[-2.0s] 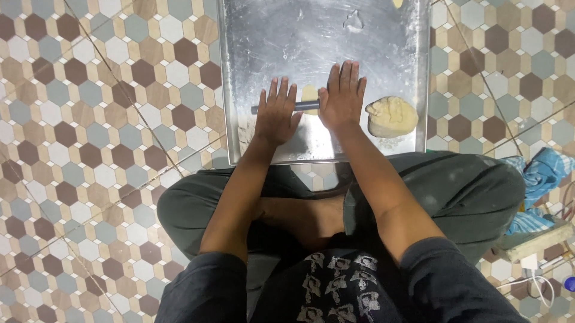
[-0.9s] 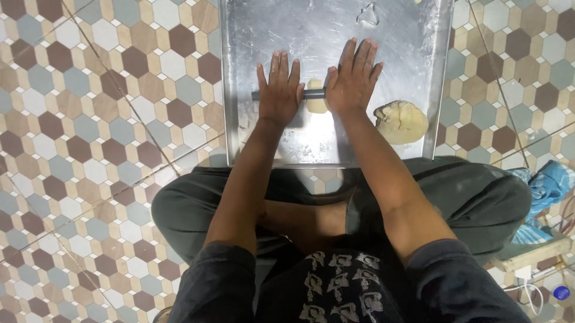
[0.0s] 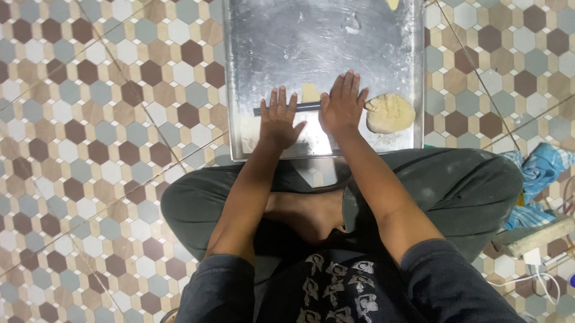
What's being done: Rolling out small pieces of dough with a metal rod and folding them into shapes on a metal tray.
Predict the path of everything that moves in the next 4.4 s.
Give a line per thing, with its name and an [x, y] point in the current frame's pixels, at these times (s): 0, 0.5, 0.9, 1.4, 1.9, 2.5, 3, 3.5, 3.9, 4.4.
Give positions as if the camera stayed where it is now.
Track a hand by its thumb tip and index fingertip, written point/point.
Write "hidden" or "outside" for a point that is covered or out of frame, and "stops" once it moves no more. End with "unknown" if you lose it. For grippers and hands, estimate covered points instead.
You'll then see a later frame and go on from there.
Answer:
dark metal rolling rod: [302, 107] [299, 87] [301, 78] [304, 93] [303, 108] [303, 89] [303, 81] [306, 92] [306, 100] [303, 105]
left hand: [305, 123]/[293, 95] [296, 74]/[289, 53] [295, 58]/[289, 34] [300, 90]/[290, 69] [311, 130]/[293, 98] [300, 76]/[289, 53] [298, 58]/[286, 34] [300, 82]/[287, 62] [308, 108]/[294, 80] [314, 130]/[292, 96]
right hand: [325, 93]/[341, 77] [324, 60]/[340, 36] [323, 43]/[340, 17] [328, 75]/[340, 47] [327, 98]/[340, 76] [327, 64]/[342, 34] [328, 43]/[342, 18] [328, 69]/[347, 44] [328, 85]/[346, 61] [324, 95]/[340, 77]

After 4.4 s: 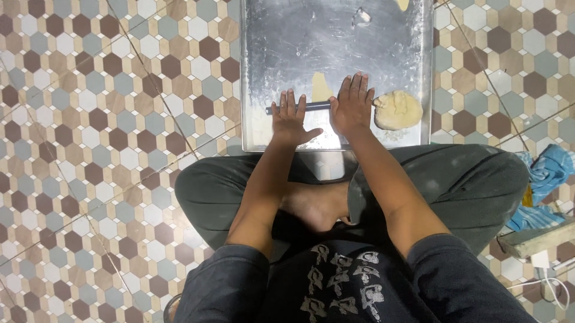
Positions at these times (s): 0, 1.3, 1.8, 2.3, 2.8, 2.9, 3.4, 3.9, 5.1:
dark metal rolling rod: [312, 106] [314, 90] [315, 85] [317, 99] [313, 104] [312, 104] [319, 124] stops
small metal cookie cutter: [361, 17] [361, 17] [361, 17] [361, 17] [361, 17] [361, 17] [361, 17] [355, 13] [326, 91]
left hand: [322, 131]/[301, 97] [307, 70]/[298, 45] [308, 70]/[299, 46] [314, 110]/[304, 79] [311, 130]/[302, 97] [312, 131]/[302, 99] [311, 142]/[300, 116] [310, 124]/[306, 104] [324, 133]/[318, 107]
right hand: [333, 96]/[349, 79] [338, 47]/[356, 26] [334, 46]/[352, 22] [336, 80]/[353, 57] [334, 93]/[350, 75] [332, 95]/[348, 77] [351, 69]/[367, 46] [359, 22]/[362, 20] [320, 100]/[328, 101]

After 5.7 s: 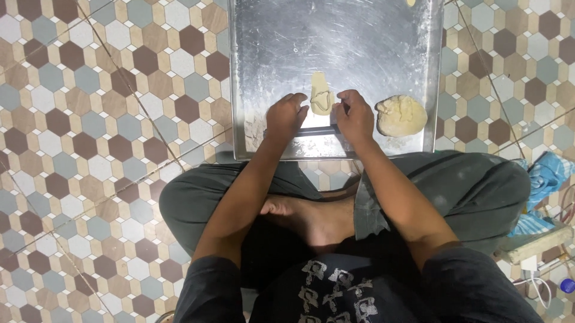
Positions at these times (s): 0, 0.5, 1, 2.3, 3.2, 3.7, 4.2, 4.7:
dark metal rolling rod: [314, 131] [314, 131] [314, 131] [312, 133] [318, 109] stops
left hand: [304, 108]/[305, 97] [307, 105]/[310, 97] [308, 106]/[312, 97] [293, 111]/[297, 106] [293, 110]/[290, 106] [295, 113]/[290, 108] [297, 119]/[296, 99] [305, 111]/[298, 86]
right hand: [338, 106]/[340, 97] [340, 104]/[335, 106] [335, 103]/[331, 105] [333, 131]/[331, 122] [341, 119]/[340, 109] [336, 121]/[339, 107] [326, 124]/[333, 91] [330, 102]/[341, 77]

